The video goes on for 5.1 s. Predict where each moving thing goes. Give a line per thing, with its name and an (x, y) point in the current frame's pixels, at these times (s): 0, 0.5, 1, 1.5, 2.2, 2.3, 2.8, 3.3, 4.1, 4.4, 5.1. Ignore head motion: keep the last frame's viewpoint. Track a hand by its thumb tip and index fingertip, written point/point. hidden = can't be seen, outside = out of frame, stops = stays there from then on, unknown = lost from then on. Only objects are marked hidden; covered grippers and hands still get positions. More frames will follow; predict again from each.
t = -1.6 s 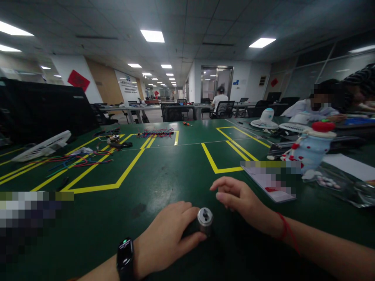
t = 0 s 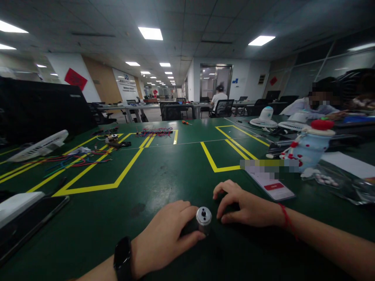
small dark metal gear: (214, 217) (222, 220) (216, 209) (211, 211) (205, 213) (205, 213) hidden hidden hidden (204, 209) (204, 213)
right hand: (224, 224)/(220, 221) (229, 183)/(242, 188) (216, 215)/(216, 211) (201, 218)/(200, 214) (223, 184)/(239, 188) (225, 184)/(241, 190) (204, 216)/(202, 210) (223, 221)/(221, 220) (223, 225)/(222, 218) (207, 211)/(206, 207) (223, 184)/(222, 188)

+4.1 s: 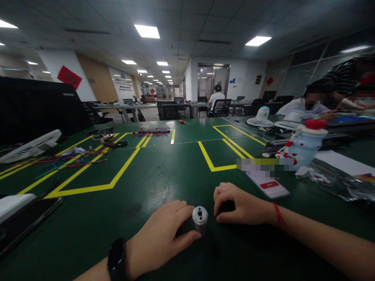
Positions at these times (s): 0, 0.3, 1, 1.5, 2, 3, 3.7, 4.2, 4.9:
right hand: (219, 224)/(218, 217) (203, 210)/(202, 207) (220, 183)/(218, 187) (211, 198)/(212, 200) (201, 215)/(201, 211) (217, 199)/(219, 202) (203, 215)/(198, 212) (217, 178)/(216, 185) (202, 216)/(199, 212)

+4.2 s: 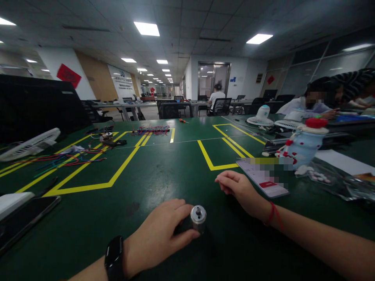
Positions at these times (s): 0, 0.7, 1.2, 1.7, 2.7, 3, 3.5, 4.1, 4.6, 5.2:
small dark metal gear: (199, 212) (197, 212) (212, 223) (197, 212) (197, 212) (197, 212) (198, 211) (216, 225) (219, 225) (197, 208)
right hand: (216, 177)/(215, 184) (200, 214)/(197, 211) (217, 228)/(213, 224) (215, 190)/(215, 194) (209, 191)/(207, 192) (215, 178)/(215, 185) (201, 213)/(200, 207) (222, 229)/(217, 224) (221, 175)/(218, 183) (200, 210)/(198, 206)

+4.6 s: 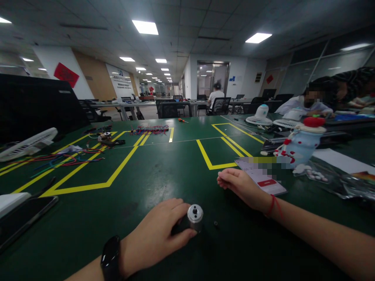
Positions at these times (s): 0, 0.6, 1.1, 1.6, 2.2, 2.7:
small dark metal gear: (216, 224) (195, 207) (195, 211) (195, 211) (209, 218) (211, 224)
left hand: (193, 230)/(190, 225) (193, 233)/(191, 224) (193, 231)/(190, 224) (194, 233)/(195, 217) (194, 231)/(189, 225) (193, 230)/(191, 223)
right hand: (218, 174)/(216, 182) (197, 209)/(196, 205) (216, 173)/(213, 180) (207, 196)/(205, 198) (211, 220)/(211, 215) (221, 168)/(220, 175)

